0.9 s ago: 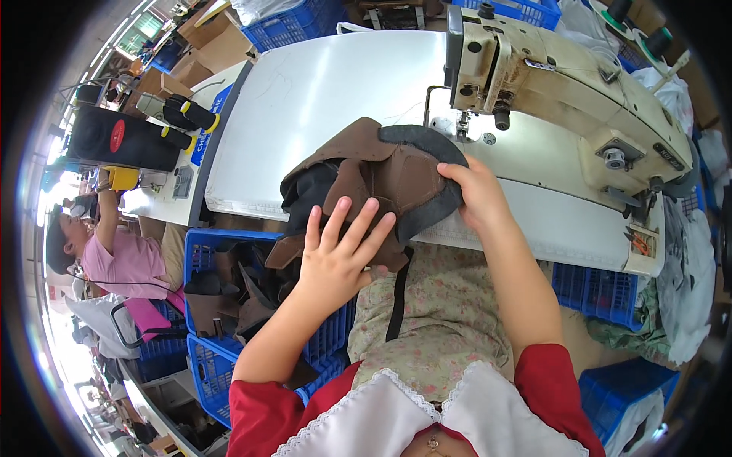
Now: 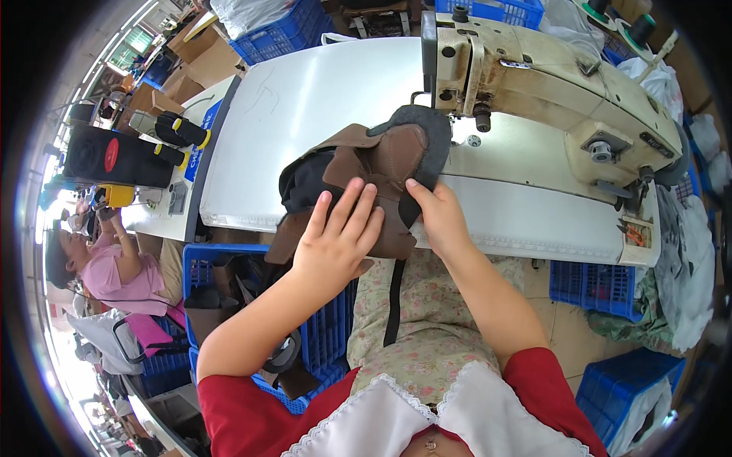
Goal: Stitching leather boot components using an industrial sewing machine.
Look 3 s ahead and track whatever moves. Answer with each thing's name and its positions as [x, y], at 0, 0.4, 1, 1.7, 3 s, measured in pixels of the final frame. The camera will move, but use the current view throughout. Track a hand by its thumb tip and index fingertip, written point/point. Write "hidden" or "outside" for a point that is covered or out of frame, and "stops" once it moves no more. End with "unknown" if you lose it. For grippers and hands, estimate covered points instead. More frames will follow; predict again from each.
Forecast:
brown and black leather boot upper: [364, 177] [365, 179] [361, 176] [371, 161] [394, 153]
left hand: [360, 257]/[373, 215] [362, 243]/[372, 212] [380, 240]/[384, 200] [400, 214]/[406, 187] [422, 191]/[425, 179]
right hand: [408, 181]/[400, 180] [412, 182]/[399, 181] [399, 152]/[397, 173] [429, 157]/[426, 156] [452, 160]/[456, 155]

